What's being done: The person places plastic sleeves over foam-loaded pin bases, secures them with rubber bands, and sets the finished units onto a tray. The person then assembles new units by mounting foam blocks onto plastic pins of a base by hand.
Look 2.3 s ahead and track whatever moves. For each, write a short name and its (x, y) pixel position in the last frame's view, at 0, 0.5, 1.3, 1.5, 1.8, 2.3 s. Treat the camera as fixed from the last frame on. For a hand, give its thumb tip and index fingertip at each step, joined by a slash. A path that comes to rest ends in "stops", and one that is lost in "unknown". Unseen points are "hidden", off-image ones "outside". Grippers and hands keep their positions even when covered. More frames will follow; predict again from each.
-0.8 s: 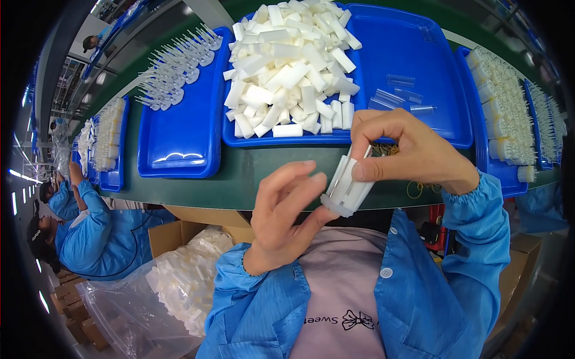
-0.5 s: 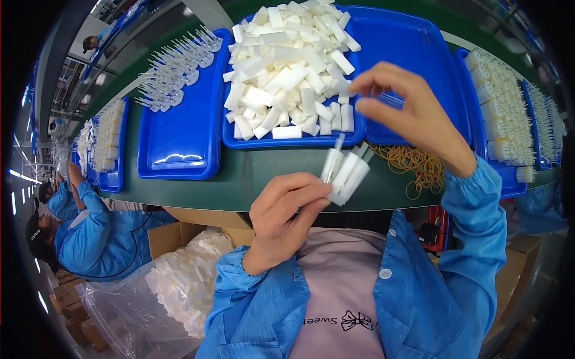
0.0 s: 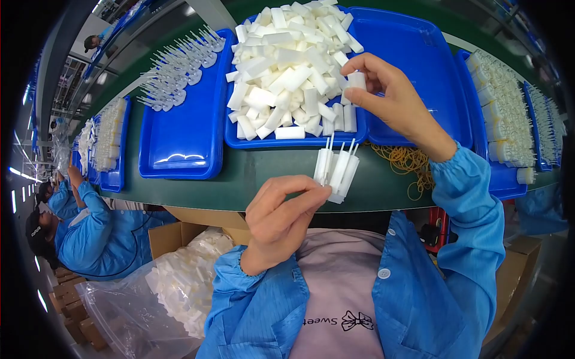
plastic pin base with foam blocks: (335, 173) (348, 179) (361, 207) (363, 207) (365, 207) (344, 188)
white foam block: (356, 84) (354, 137) (380, 175) (373, 206) (376, 212) (350, 195)
left hand: (318, 198)/(324, 190) (329, 214)/(346, 199) (335, 241)/(354, 231) (336, 242)/(357, 233) (339, 235)/(355, 231) (337, 209)/(320, 163)
right hand: (345, 99)/(346, 80) (353, 118)/(346, 119) (384, 152)/(383, 149) (371, 184)/(373, 177) (374, 196)/(378, 190) (377, 164)/(380, 144)

